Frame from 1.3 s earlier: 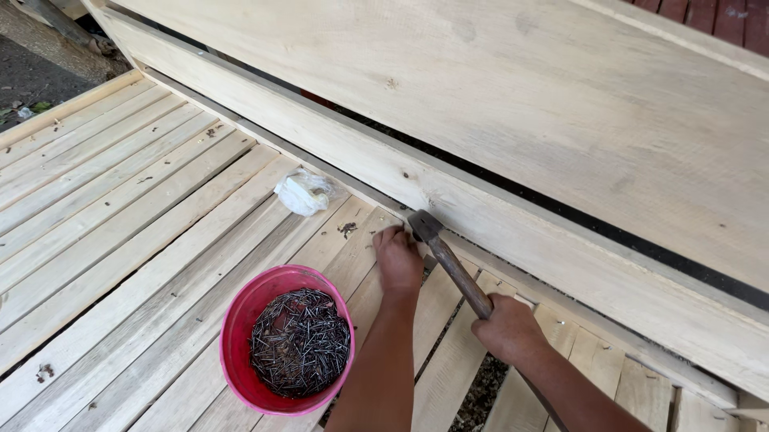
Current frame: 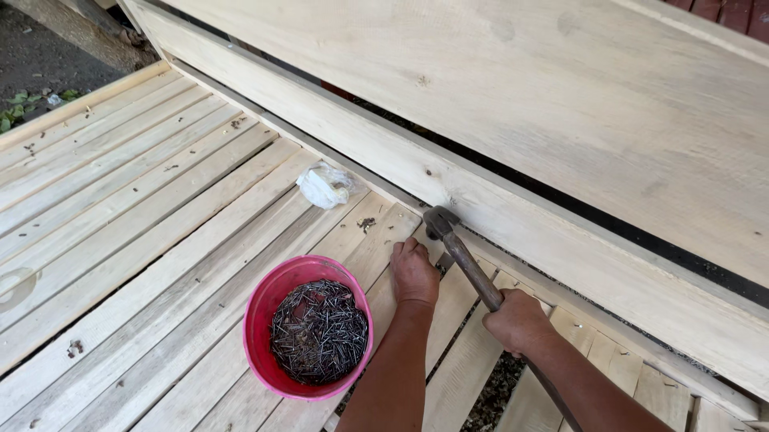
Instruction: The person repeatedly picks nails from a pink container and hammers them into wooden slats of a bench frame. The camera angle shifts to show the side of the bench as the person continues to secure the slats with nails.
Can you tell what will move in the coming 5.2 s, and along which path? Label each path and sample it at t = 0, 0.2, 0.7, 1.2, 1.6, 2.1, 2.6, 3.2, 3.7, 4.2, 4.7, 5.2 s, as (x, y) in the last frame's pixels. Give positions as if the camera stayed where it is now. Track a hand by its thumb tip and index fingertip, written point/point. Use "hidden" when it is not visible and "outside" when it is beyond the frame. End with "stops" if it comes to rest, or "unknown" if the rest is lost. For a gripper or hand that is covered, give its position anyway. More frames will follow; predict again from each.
claw hammer: (478, 280) (480, 293) (486, 318) (486, 315) (484, 318) (485, 318) (487, 318) (490, 319) (487, 317) (488, 320) (490, 324) (489, 330)
pink container of nails: (308, 328) (308, 328) (308, 328) (308, 328) (308, 328) (308, 328) (306, 322) (277, 303) stops
left hand: (425, 257)/(431, 255) (423, 258)/(428, 256) (357, 250)/(357, 246) (332, 284)/(329, 280) (306, 265)/(304, 261) (294, 275)/(298, 258) (307, 279)/(308, 269) (267, 246)/(265, 241) (280, 258)/(281, 248) (305, 239)/(304, 232) (374, 221)/(369, 216) (377, 243)/(378, 241)
right hand: (495, 321)/(495, 307) (495, 339)/(499, 327) (500, 370)/(505, 365) (503, 368)/(506, 360) (498, 370)/(504, 362) (498, 371)/(506, 367) (500, 373)/(509, 365) (502, 372)/(511, 367) (501, 373)/(509, 369) (504, 374)/(510, 371) (504, 378)/(511, 374) (505, 387)/(507, 371)

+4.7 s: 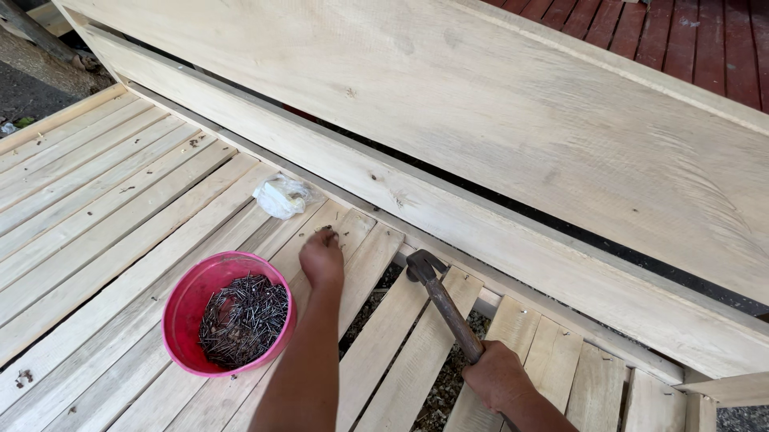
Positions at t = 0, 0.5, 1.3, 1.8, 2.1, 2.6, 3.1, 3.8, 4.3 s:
claw hammer: (454, 320) (453, 326) (439, 313) (444, 307) (433, 277) (421, 254) (420, 245) (413, 253) (428, 279)
small metal nail: hidden (339, 250) (360, 221) (367, 222) (369, 222) (370, 222) (371, 220) hidden hidden
left hand: (336, 228)/(331, 224) (340, 250)/(342, 248) (367, 216)/(363, 214) (370, 222)/(370, 219) (368, 223)/(371, 219) (367, 223)/(370, 220) (358, 243)/(364, 239) stops
right hand: (469, 371)/(476, 367) (469, 379)/(472, 364) (452, 362)/(456, 355) (456, 358)/(463, 346) (442, 325)/(451, 311) (432, 291)/(439, 282) (431, 282)/(437, 271) (428, 290)/(433, 279) (445, 321)/(451, 313)

